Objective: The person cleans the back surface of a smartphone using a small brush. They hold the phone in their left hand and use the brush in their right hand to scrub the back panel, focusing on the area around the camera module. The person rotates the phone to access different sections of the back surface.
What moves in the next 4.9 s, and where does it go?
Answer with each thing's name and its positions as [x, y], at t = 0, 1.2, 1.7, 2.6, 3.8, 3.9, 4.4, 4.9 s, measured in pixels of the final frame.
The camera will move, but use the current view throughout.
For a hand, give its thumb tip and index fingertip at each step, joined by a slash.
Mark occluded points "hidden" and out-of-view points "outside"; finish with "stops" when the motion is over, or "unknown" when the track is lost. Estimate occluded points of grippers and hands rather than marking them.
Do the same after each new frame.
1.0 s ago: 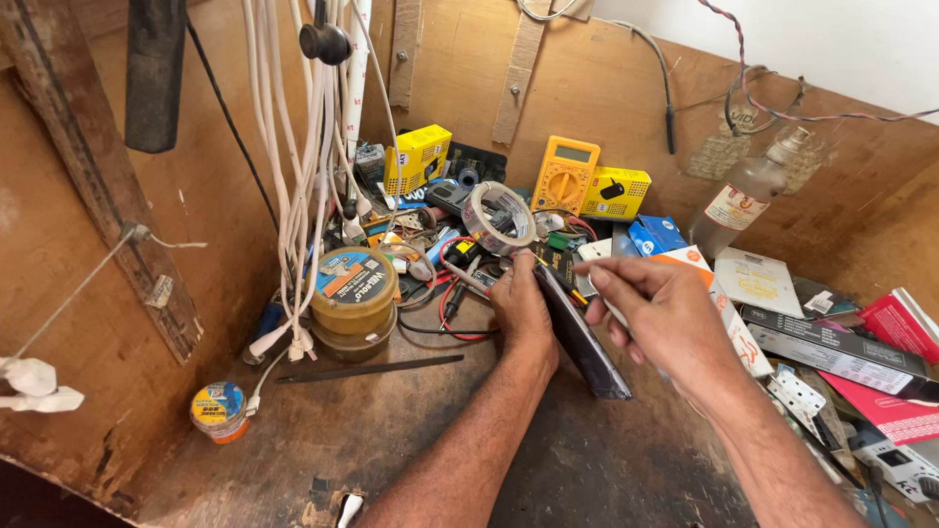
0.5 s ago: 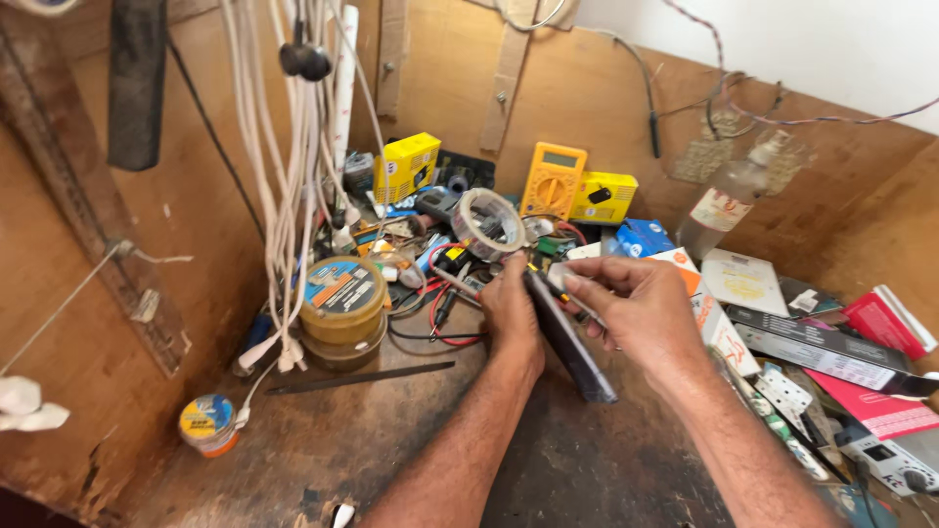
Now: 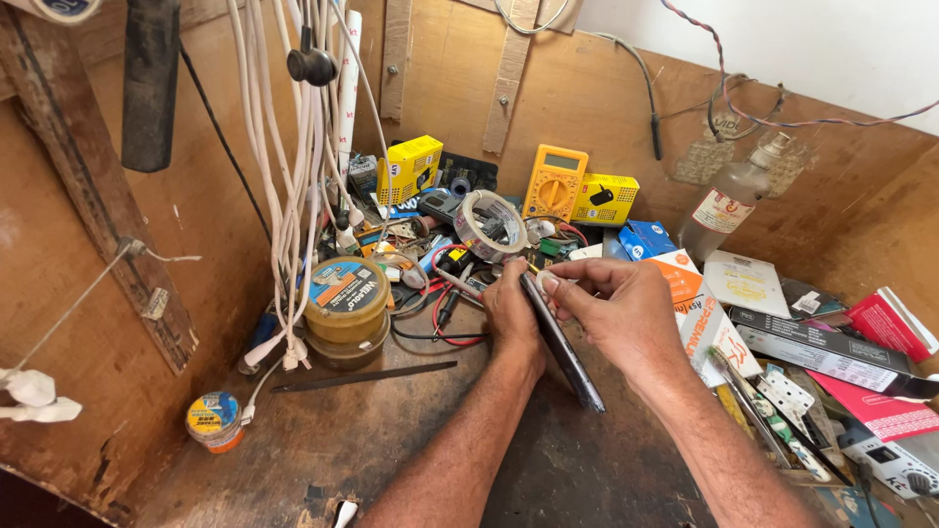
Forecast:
small metal-handled brush tool: [565, 301] hidden [573, 316] [581, 322] [591, 309] [594, 308] [589, 323] [581, 315]
left hand: [517, 260]/[533, 281] [506, 265]/[532, 290] [514, 267]/[535, 288] [520, 265]/[540, 294] stops
right hand: [551, 284]/[547, 277] [544, 295]/[543, 283] [552, 293]/[552, 298] [564, 299]/[562, 303] [564, 299]/[564, 294] [565, 303]/[567, 295] [575, 303]/[570, 303] [559, 300]/[562, 302]

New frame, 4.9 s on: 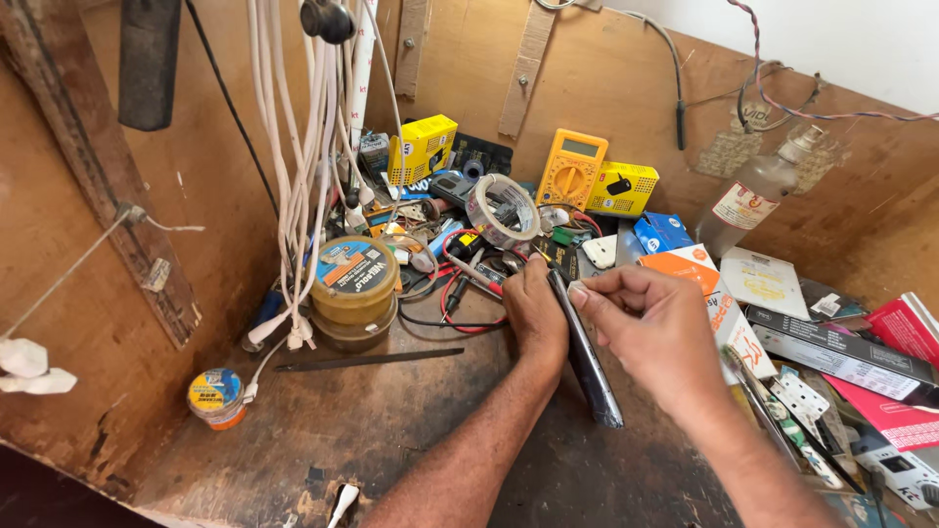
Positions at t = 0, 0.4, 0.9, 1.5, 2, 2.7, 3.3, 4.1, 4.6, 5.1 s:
small metal-handled brush tool: [597, 309] [609, 306] [597, 324] [613, 315] [628, 314] [593, 320] [593, 330] [606, 339] [602, 332] [627, 339]
right hand: [576, 293]/[578, 295] [590, 296]/[594, 288] [579, 300]/[579, 307] [586, 309]/[591, 299] [614, 293]/[611, 288] [581, 306]/[578, 303] [576, 307]/[575, 313] [591, 317]/[591, 320] [591, 321]/[587, 317] [595, 323]/[597, 315]

